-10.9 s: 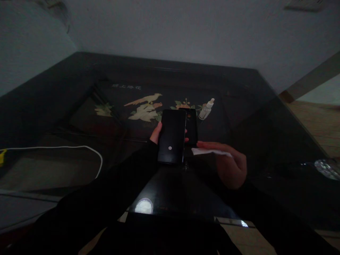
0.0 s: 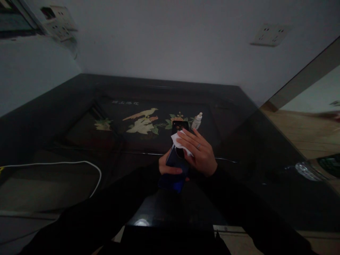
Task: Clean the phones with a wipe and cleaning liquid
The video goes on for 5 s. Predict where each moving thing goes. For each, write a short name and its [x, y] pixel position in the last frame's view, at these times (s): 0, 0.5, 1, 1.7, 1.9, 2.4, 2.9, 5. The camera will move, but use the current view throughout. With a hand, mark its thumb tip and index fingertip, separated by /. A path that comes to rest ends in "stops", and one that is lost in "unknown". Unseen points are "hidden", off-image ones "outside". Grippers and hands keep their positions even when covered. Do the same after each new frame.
blue smartphone with round camera: [176, 164] [177, 158] [177, 170] [181, 177] [182, 175] [178, 170] [178, 166] [176, 161]
white wipe: [180, 143] [195, 142] [181, 146] [187, 156] [194, 145] [187, 142] [200, 150] [192, 147]
left hand: [183, 173]/[183, 149] [181, 170]/[181, 145] [181, 178]/[190, 159] [182, 189]/[195, 164] [180, 181]/[190, 154] [173, 148]/[194, 158] [169, 147]/[190, 154] [168, 145]/[187, 148]
right hand: [183, 152]/[176, 140] [196, 146]/[187, 137] [186, 150]/[173, 142] [185, 158]/[177, 159] [195, 147]/[183, 147] [193, 148]/[178, 139] [203, 155]/[192, 142] [194, 153]/[185, 141]

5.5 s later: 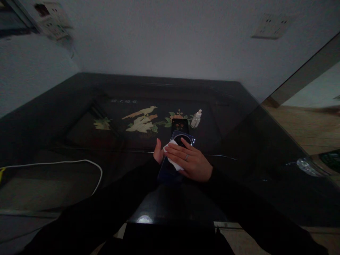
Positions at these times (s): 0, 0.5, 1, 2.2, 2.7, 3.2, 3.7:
white wipe: [173, 156] [225, 131] [179, 142] [188, 144] [176, 156] [183, 153] [191, 141]
left hand: [162, 139]/[179, 141] [162, 136]/[182, 141] [163, 137]/[181, 138] [165, 139]/[185, 145] [165, 139]/[178, 139] [166, 140]/[180, 137] [168, 143]/[183, 139]
right hand: [175, 167]/[165, 154] [232, 131]/[222, 129] [182, 150]/[173, 141] [191, 152]/[182, 141] [183, 159]/[172, 151] [188, 158]/[175, 151] [189, 145]/[184, 138]

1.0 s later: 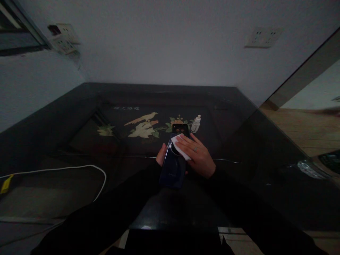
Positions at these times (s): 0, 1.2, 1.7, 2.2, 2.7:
white wipe: [180, 147] [189, 148] [178, 160] [184, 157] [192, 145]
left hand: [165, 142]/[182, 143] [167, 144]/[186, 149] [166, 144]/[179, 143] [168, 145]/[181, 142] [169, 147]/[184, 144]
right hand: [183, 154]/[174, 146] [192, 156]/[183, 146] [184, 163]/[173, 155] [189, 162]/[177, 155] [190, 149]/[185, 142]

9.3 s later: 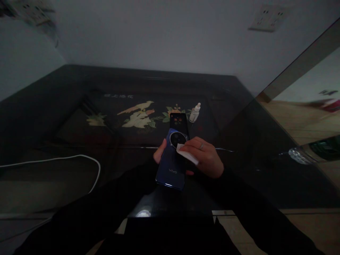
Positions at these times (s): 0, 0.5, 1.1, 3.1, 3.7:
white wipe: [188, 154] [184, 154] [205, 132] [190, 161] [180, 160]
right hand: [186, 153]/[180, 151] [182, 155]/[177, 150] [197, 133]/[196, 131] [185, 158]/[177, 153] [177, 154]/[169, 152]

